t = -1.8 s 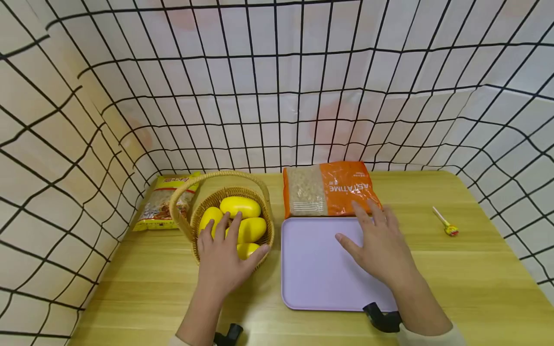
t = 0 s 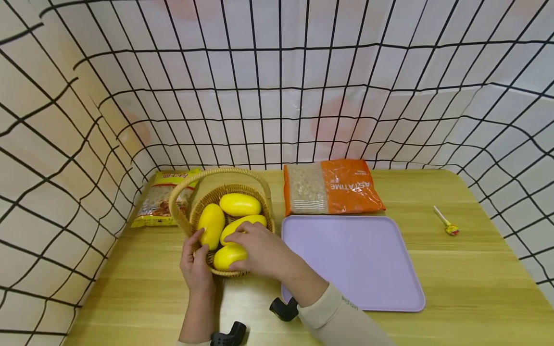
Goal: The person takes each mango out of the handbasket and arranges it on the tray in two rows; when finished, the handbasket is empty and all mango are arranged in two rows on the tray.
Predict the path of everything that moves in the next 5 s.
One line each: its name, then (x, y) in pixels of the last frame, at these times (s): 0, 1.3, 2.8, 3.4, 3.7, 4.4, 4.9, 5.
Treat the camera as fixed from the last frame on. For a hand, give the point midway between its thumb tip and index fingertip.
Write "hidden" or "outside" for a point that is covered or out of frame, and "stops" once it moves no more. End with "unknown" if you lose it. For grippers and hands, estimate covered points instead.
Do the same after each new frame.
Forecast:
yellow mango: (233, 256) (230, 255) (307, 233) (297, 227) (293, 227) (294, 233) stops
right hand: (231, 254) (234, 252) (312, 216) (304, 213) (301, 213) (299, 218) stops

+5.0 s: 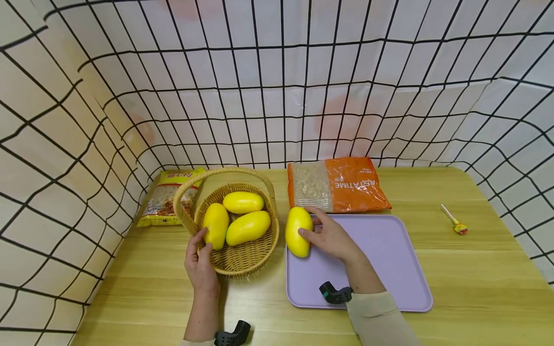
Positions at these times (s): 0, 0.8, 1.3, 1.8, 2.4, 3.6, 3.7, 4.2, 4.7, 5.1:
right hand: (304, 218) (304, 219) (304, 219) (303, 219) (303, 215) (237, 235) stops

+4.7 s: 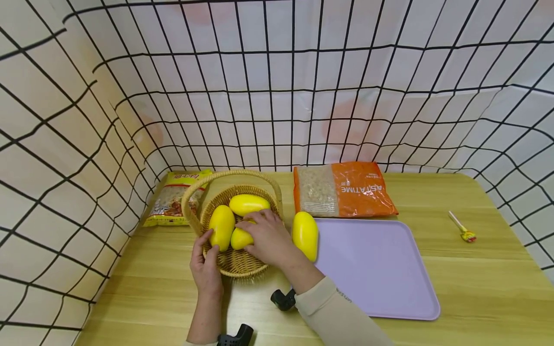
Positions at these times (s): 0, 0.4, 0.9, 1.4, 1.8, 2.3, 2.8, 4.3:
yellow mango: (249, 234) (249, 234) (245, 231) (245, 228) (270, 233) (321, 240) (343, 232) (377, 235)
right hand: (244, 235) (244, 235) (240, 233) (244, 228) (264, 232) (318, 227) (352, 223) (385, 224)

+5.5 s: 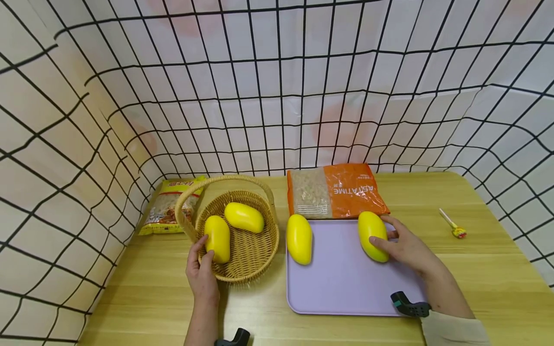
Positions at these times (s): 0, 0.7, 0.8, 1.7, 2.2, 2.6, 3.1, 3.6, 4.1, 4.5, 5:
right hand: (378, 227) (379, 225) (380, 225) (312, 254) (250, 261) (226, 235) (220, 229) stops

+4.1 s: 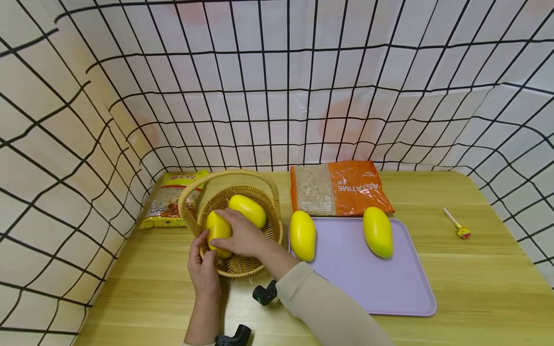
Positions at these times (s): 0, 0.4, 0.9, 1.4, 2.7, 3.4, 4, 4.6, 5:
yellow mango: (220, 234) (219, 233) (221, 233) (229, 219) (307, 290) (304, 291) stops
right hand: (218, 225) (218, 225) (219, 225) (227, 217) (301, 278) (298, 278) (298, 275) (300, 274) (303, 270)

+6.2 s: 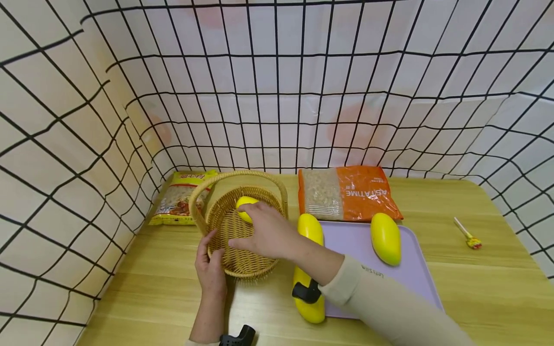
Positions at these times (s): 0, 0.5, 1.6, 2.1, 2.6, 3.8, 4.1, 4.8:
yellow mango: (251, 210) (250, 211) (247, 212) (247, 211) (248, 211) (248, 211) (243, 209) (269, 240)
right hand: (239, 224) (240, 208) (242, 212) (246, 209) (245, 209) (246, 209) (240, 207) (270, 239)

